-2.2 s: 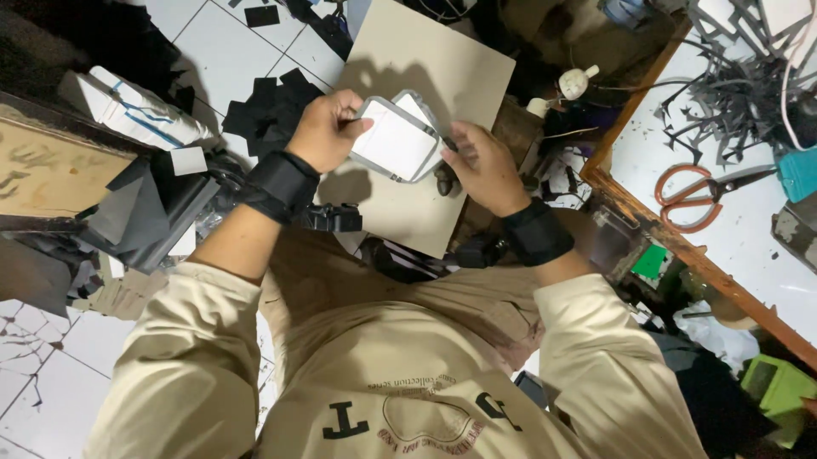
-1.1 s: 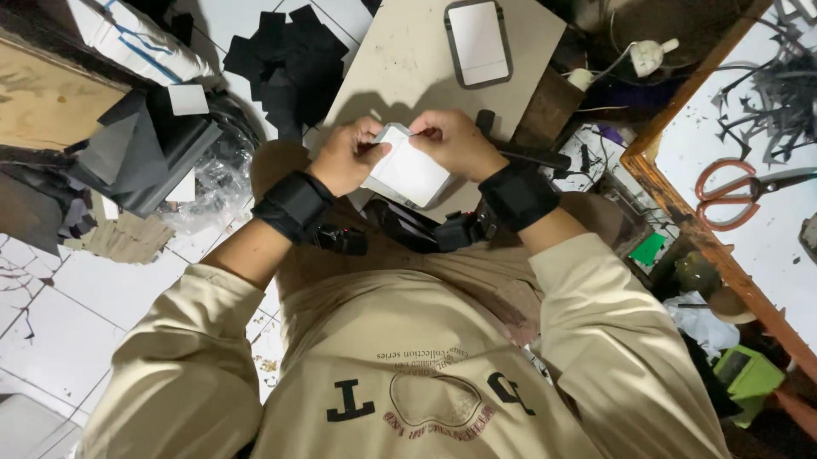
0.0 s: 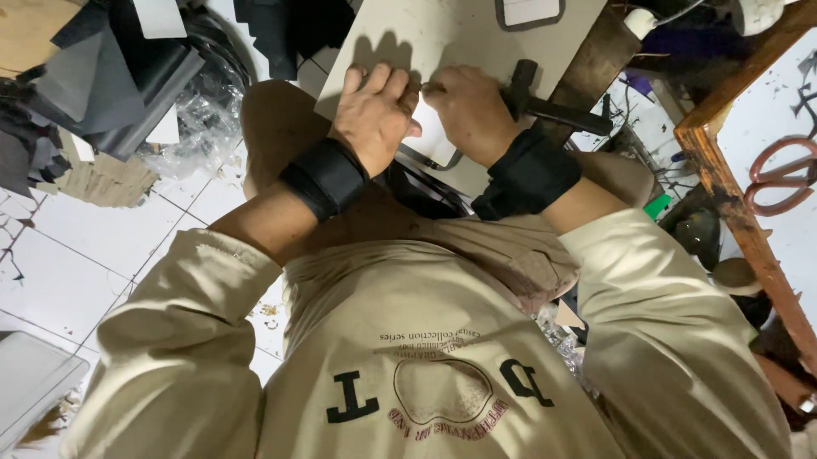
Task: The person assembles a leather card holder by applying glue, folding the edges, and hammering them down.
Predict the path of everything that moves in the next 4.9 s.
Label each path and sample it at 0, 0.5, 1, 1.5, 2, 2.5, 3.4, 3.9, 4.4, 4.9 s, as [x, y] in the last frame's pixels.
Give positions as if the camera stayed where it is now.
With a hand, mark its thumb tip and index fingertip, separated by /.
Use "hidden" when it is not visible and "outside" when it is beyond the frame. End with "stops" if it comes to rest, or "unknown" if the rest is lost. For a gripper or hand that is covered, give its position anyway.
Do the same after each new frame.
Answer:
left hand: [418, 130]/[413, 93] [411, 128]/[416, 95] [416, 136]/[424, 96] [417, 137]/[435, 102] [408, 139]/[424, 85] [412, 139]/[424, 95] [414, 132]/[420, 117] [413, 131]/[426, 109] stops
right hand: [437, 107]/[427, 97] [452, 112]/[435, 101] [452, 116]/[444, 111] [460, 119]/[449, 112] [455, 125]/[444, 97] [449, 111]/[458, 106] [456, 113]/[449, 106] [461, 112]/[453, 98] [453, 106]/[446, 97] [458, 135]/[436, 117]

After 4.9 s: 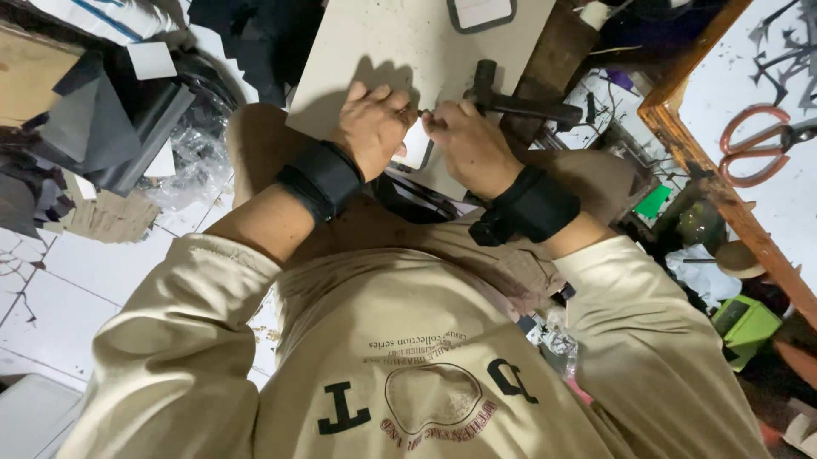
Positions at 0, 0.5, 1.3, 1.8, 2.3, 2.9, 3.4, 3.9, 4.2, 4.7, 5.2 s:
black leather card holder panel with white backing: [406, 138] [394, 106] [397, 106] [386, 104] [388, 114] [392, 83] [406, 73] [404, 75] [425, 100] [407, 134] [406, 140]
dark metal hammer: [512, 105] [508, 84] [454, 98] [409, 83] [406, 72] [477, 84] [494, 72] stops
left hand: [402, 150]/[412, 113] [400, 143]/[404, 135] [394, 146]/[411, 120] [396, 142]/[408, 120] [398, 149]/[405, 139] [374, 94]/[374, 74] [383, 78]/[394, 54] [387, 90]/[394, 68] [431, 161]/[435, 103] [404, 110]/[393, 104] [416, 141]/[408, 113]
right hand: [446, 141]/[424, 124] [506, 101]/[517, 73] [457, 113]/[462, 98] [416, 93]/[421, 84] [412, 84]/[413, 68] [476, 108]/[482, 74] [457, 87]/[471, 49] [452, 91]/[466, 40] [447, 85]/[436, 80] [426, 97]/[427, 92] [425, 96]/[422, 89]

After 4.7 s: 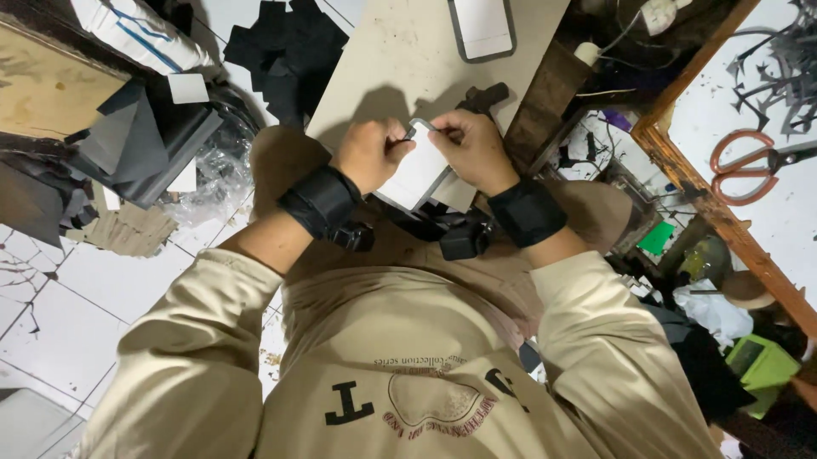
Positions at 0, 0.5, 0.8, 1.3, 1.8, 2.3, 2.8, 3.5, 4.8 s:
black leather card holder panel with white backing: [414, 167] [413, 173] [413, 175] [415, 176] [413, 176] [407, 183] [424, 168] [429, 167] [420, 170]
left hand: [411, 145]/[401, 141] [422, 173]/[415, 148] [421, 176]/[417, 143] [417, 177]/[417, 142] [413, 172]/[427, 143] [404, 178]/[420, 135] [410, 149]/[399, 145] [418, 174]/[407, 158] [416, 176]/[410, 147]
right hand: [431, 135]/[432, 131] [430, 134]/[427, 128] [433, 154]/[426, 146] [442, 155]/[430, 145] [447, 161]/[435, 150] [441, 159]/[436, 148] [430, 140]/[432, 138] [423, 137]/[422, 131] [436, 160]/[421, 145]

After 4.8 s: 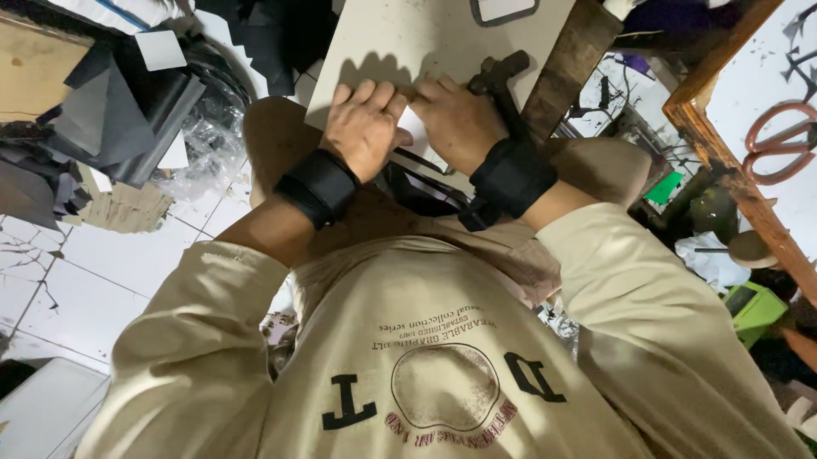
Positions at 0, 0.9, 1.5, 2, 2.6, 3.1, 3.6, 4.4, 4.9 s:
left hand: [409, 140]/[400, 106] [404, 137]/[401, 105] [407, 134]/[406, 109] [405, 136]/[414, 96] [403, 141]/[414, 87] [410, 121]/[389, 109] [414, 138]/[409, 109] [413, 140]/[410, 98] [414, 136]/[418, 98]
right hand: [430, 120]/[413, 103] [437, 121]/[423, 108] [449, 123]/[433, 112] [447, 123]/[437, 115] [443, 129]/[444, 101] [440, 115]/[443, 114] [431, 97]/[435, 90] [437, 119]/[430, 114] [447, 128]/[439, 124]

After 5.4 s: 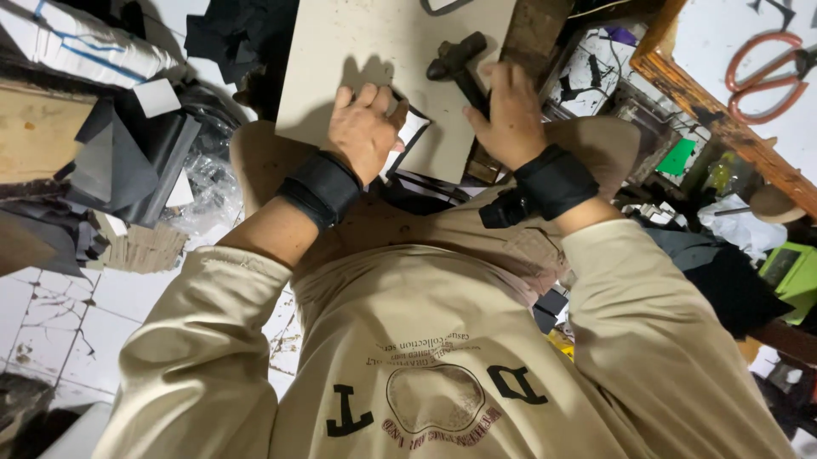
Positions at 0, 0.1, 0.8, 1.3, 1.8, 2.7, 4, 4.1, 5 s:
black leather card holder panel with white backing: [400, 134] [400, 132] [400, 129] [398, 130] [395, 126] [395, 123] stops
dark metal hammer: [470, 84] [470, 82] [435, 105] [427, 100] [431, 97] [431, 102] [465, 85] [469, 85] [494, 93]
left hand: [398, 151]/[385, 134] [399, 146]/[397, 109] [399, 142]/[387, 128] [396, 140]/[386, 130] [390, 134]/[382, 125] [391, 138]/[381, 133] [403, 159]/[382, 117] [392, 167]/[386, 104] [377, 128]/[399, 107]
right hand: [468, 108]/[485, 71] [472, 108]/[481, 77] [441, 122]/[437, 92] [433, 115]/[424, 85] [437, 111]/[434, 83] [438, 118]/[434, 91] [473, 108]/[473, 71] [478, 109]/[476, 74] [413, 160]/[416, 150]

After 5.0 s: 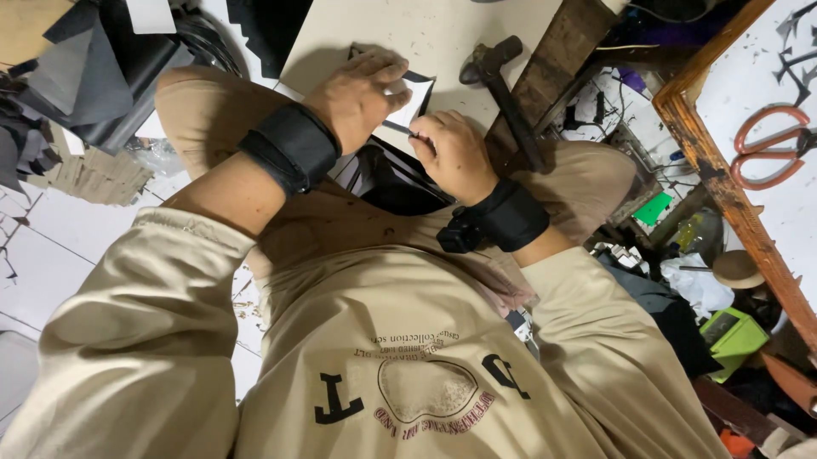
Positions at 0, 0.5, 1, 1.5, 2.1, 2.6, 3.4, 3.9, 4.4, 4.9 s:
left hand: [379, 104]/[405, 88] [388, 119]/[409, 96] [397, 123]/[407, 125] [402, 124]/[407, 128] [407, 128]/[407, 128] [402, 126]/[404, 127] [391, 133]/[398, 110] [390, 137]/[397, 113] stops

